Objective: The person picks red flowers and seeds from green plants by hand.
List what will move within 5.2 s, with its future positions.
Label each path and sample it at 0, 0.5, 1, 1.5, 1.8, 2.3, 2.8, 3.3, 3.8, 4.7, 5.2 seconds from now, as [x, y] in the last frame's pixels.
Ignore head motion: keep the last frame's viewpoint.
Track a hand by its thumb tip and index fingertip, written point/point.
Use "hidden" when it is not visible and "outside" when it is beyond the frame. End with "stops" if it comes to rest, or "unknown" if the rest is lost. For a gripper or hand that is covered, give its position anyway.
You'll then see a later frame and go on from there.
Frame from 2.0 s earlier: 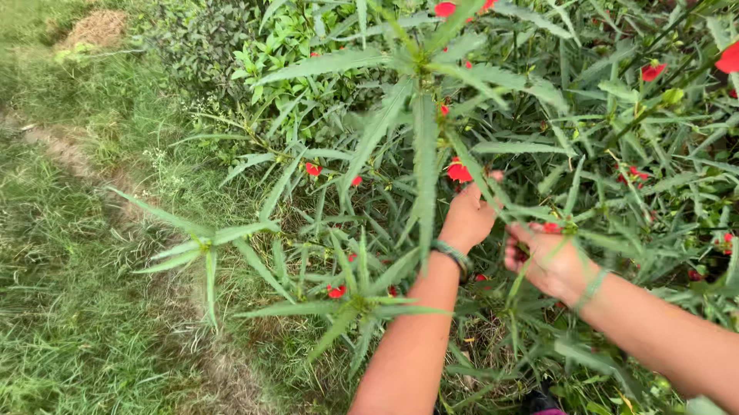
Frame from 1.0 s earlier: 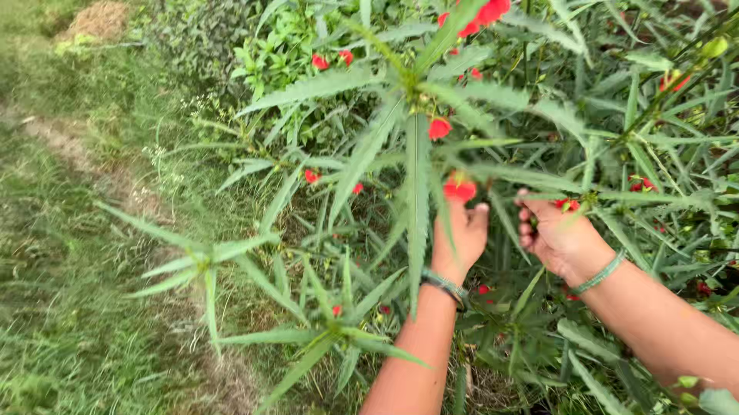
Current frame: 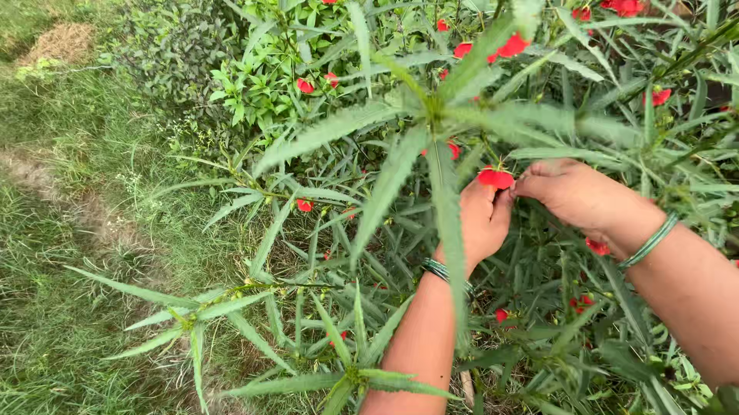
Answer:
handful of small green and brown seed pods: hidden hidden [455, 169] [463, 170] [469, 174] hidden hidden hidden hidden hidden hidden
left hand: [506, 192]/[509, 185] [468, 202]/[481, 181] [438, 139]/[444, 130] [437, 153]/[436, 143] [439, 145]/[442, 139] [410, 157]/[413, 151] [446, 80]/[449, 72] [470, 79]/[472, 66] [456, 97]/[462, 79] [400, 109]/[394, 110] [428, 219]/[423, 224]
right hand: [513, 185]/[510, 195] [520, 234]/[513, 240] [465, 125]/[446, 134] [451, 135]/[455, 153] [460, 149]/[457, 153] [448, 250]/[456, 256] [475, 97]/[479, 89] [498, 77]/[489, 72] [478, 97]/[478, 82] [488, 118]/[495, 113] [461, 239]/[451, 229]

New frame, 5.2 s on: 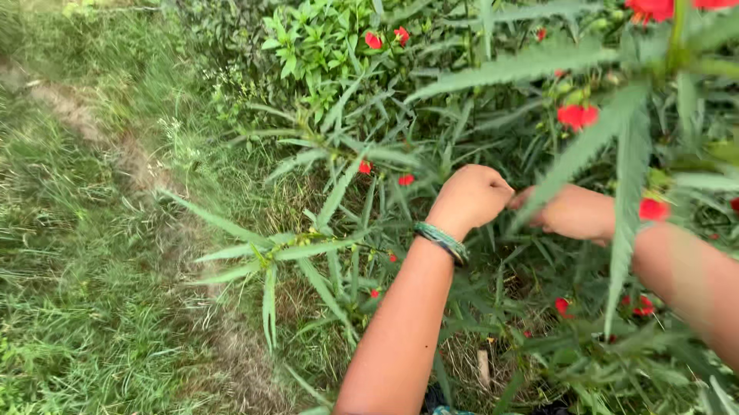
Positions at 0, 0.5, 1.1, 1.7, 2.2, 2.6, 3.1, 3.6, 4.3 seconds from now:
left hand: [500, 194]/[492, 199] [506, 204]/[497, 188] [518, 221]/[505, 210] [688, 305]/[680, 306] outside outside outside outside outside
right hand: [528, 220]/[515, 209] [534, 199]/[538, 193] [520, 217]/[529, 225] [701, 302]/[695, 294] outside outside outside outside outside

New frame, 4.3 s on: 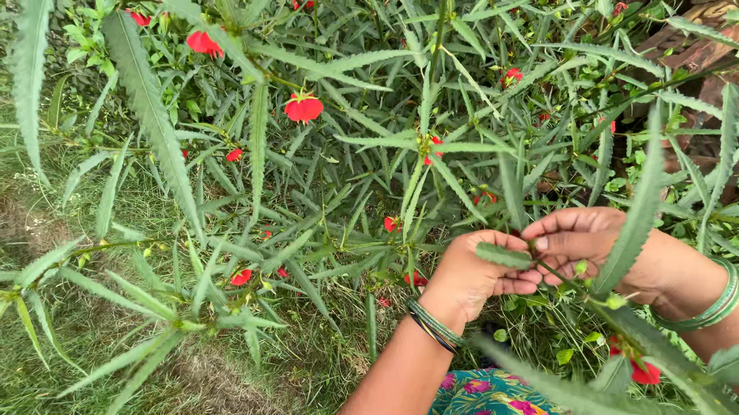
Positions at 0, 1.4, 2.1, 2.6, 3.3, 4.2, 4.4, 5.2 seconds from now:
left hand: [521, 255]/[524, 249] [562, 261]/[578, 257] [584, 233]/[589, 217] [599, 188]/[602, 178] [603, 99]/[595, 82] [648, 70]/[646, 59] [646, 78]/[642, 68] [669, 105]/[666, 95]
right hand: [544, 240]/[530, 241] [662, 209]/[598, 211] [662, 219]/[623, 199] [647, 237]/[627, 192] [629, 140]/[618, 133] [677, 95]/[665, 90] [684, 97]/[667, 91] [644, 115]/[638, 107]

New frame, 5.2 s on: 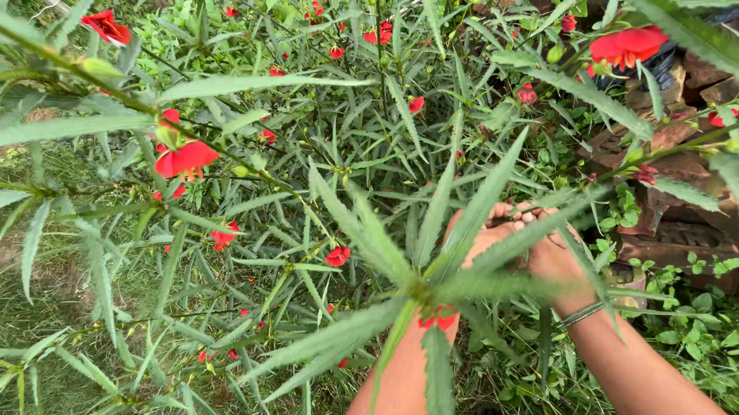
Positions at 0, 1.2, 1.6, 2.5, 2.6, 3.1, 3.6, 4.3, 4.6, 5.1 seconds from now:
left hand: [519, 227]/[521, 217] [559, 206]/[566, 184] [541, 214]/[532, 204] [466, 164]/[471, 151] [471, 175]/[470, 161] [466, 179]/[450, 179] [461, 152]/[449, 146] [478, 168]/[466, 164] [474, 166]/[458, 165] [459, 132]/[467, 117]
right hand: [517, 230]/[514, 222] [567, 211]/[566, 191] [553, 206]/[553, 194] [482, 197]/[474, 188] [475, 182]/[476, 172] [474, 168]/[467, 171] [471, 175]/[468, 172] [479, 168]/[480, 156] [474, 176]/[475, 163] [482, 174]/[477, 138]

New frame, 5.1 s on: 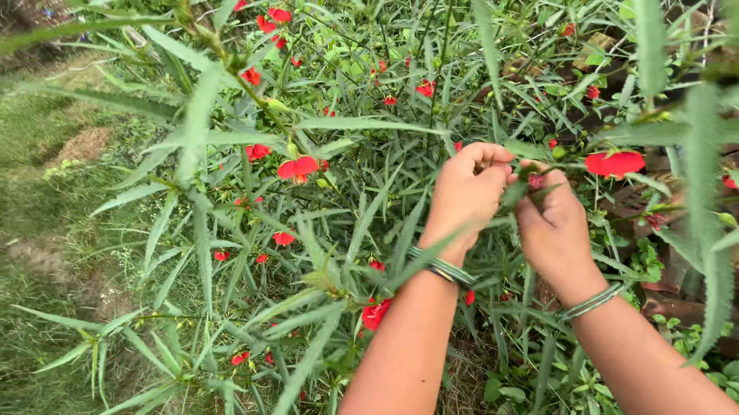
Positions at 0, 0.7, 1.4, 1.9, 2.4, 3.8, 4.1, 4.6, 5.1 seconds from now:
left hand: [505, 167]/[512, 156] [496, 194]/[501, 189] [478, 183]/[486, 198] [529, 269]/[529, 269] [614, 237]/[620, 231] [650, 213]/[652, 206] [642, 206]/[643, 185] [521, 365]/[520, 361] outside
right hand: [521, 203]/[519, 174] [505, 202]/[500, 193] [501, 203]/[499, 195] [531, 216]/[533, 181] [650, 242]/[650, 237] [674, 215]/[672, 202] [672, 215]/[673, 198] [514, 346]/[502, 332] outside

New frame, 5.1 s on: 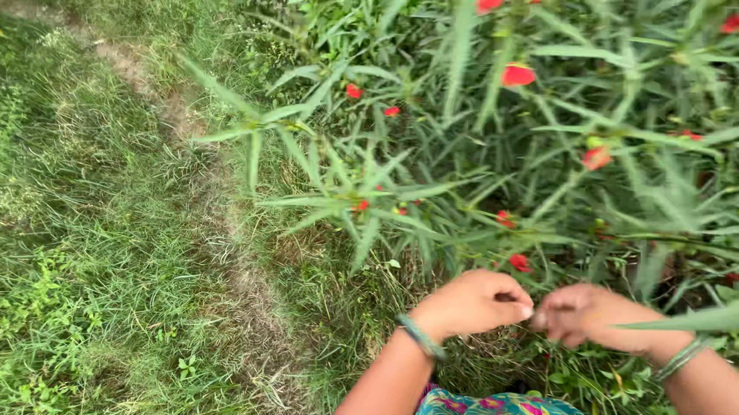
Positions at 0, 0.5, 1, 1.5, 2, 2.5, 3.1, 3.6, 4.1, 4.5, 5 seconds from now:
left hand: [527, 315]/[525, 309] [396, 198]/[405, 198] [397, 196]/[403, 195] [396, 189]/[405, 195] [399, 203]/[397, 196] [409, 188]/[416, 190] [424, 201]/[425, 199] [429, 202]/[428, 197] [418, 200]/[415, 194] [385, 203]/[385, 193] [389, 116]/[392, 108]
right hand: [540, 316]/[538, 318] [427, 201]/[415, 201] [424, 190]/[413, 193] [412, 191]/[404, 192] [425, 198]/[412, 196] [419, 191]/[416, 191] [434, 205]/[430, 202] [441, 210]/[434, 204] [431, 206]/[424, 204] [394, 201]/[393, 199] [415, 126]/[420, 117]

